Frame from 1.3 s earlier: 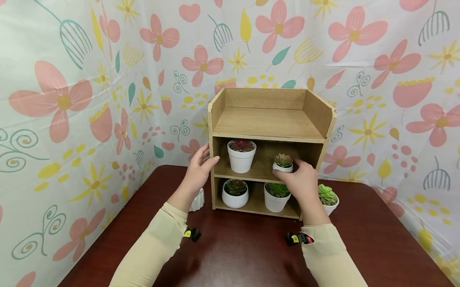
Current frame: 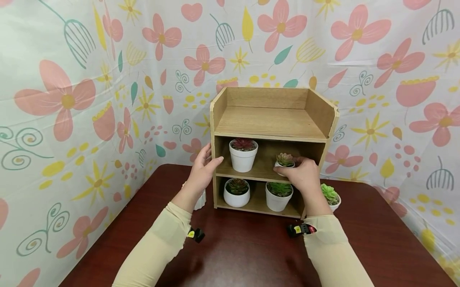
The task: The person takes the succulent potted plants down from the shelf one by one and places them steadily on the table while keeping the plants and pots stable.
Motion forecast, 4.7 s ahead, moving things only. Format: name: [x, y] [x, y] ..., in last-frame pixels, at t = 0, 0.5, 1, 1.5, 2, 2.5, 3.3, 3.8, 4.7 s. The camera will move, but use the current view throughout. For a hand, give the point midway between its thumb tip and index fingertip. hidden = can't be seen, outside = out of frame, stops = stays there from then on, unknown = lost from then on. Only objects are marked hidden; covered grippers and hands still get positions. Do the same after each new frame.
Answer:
small white pot with pink-green succulent: [285, 164] [286, 164] [285, 164] [285, 164] [285, 163] [297, 162] [333, 169] [352, 175] [362, 195]
right hand: [290, 165] [291, 167] [290, 167] [290, 164] [290, 164] [301, 161] [336, 171] [355, 178] [365, 197]

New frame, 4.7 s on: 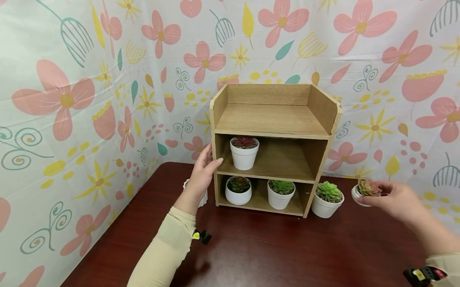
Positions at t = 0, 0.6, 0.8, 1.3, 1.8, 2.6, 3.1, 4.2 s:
small white pot with pink-green succulent: [366, 193] [356, 204] [354, 205] [352, 208] [351, 211] stops
left hand: [226, 149] [226, 149] [226, 149] [225, 149] [226, 150] [226, 150] [223, 151] [238, 151]
right hand: [369, 195] [362, 203] [360, 204] [358, 206] [358, 209] [359, 211] [359, 209] [341, 179]

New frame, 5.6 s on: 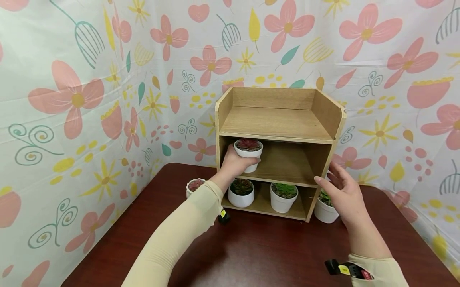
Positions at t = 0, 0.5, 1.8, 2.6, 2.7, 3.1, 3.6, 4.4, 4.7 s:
tapered white pot with red succulent: [249, 155] [248, 155] [249, 155] [250, 155] [250, 155] [252, 158] [251, 162] [231, 163] [216, 161]
left hand: [256, 150] [256, 151] [256, 152] [258, 153] [258, 153] [259, 156] [259, 161] [239, 164] [225, 161]

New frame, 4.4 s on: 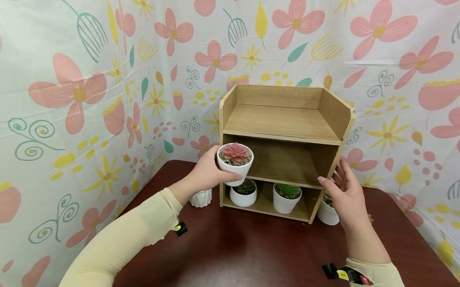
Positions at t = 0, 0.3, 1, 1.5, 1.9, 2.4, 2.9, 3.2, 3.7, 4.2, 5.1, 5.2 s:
tapered white pot with red succulent: [235, 163] [220, 160] [188, 161] [175, 170] [171, 179] [172, 186] stops
left hand: [243, 163] [229, 161] [198, 161] [183, 170] [179, 179] [179, 185] [180, 188] [180, 189] [181, 188] [180, 188] [176, 192] [175, 192]

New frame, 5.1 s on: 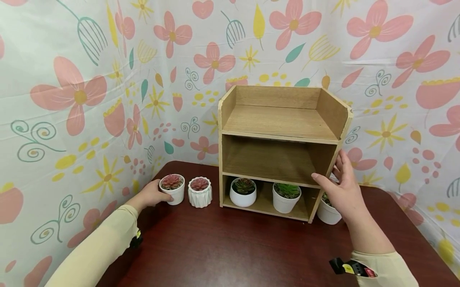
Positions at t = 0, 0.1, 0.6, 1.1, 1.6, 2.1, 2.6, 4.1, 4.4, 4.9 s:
left hand: [176, 193] [175, 193] [167, 191] [171, 155] [209, 131] [225, 126] [228, 127] stops
right hand: [335, 158] [336, 159] [337, 167] [333, 184] [316, 193] [309, 198] [302, 197] [295, 196] [295, 198] [292, 202]

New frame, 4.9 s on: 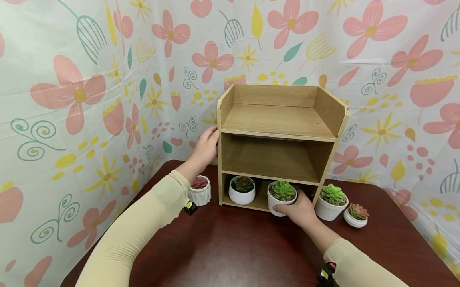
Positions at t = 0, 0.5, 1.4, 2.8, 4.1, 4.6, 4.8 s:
tapered white pot with green succulent: [282, 198] [281, 206] [316, 214] [365, 218] [357, 225] stops
right hand: [290, 200] [289, 208] [323, 216] [375, 222] [359, 229] [361, 228] [363, 229]

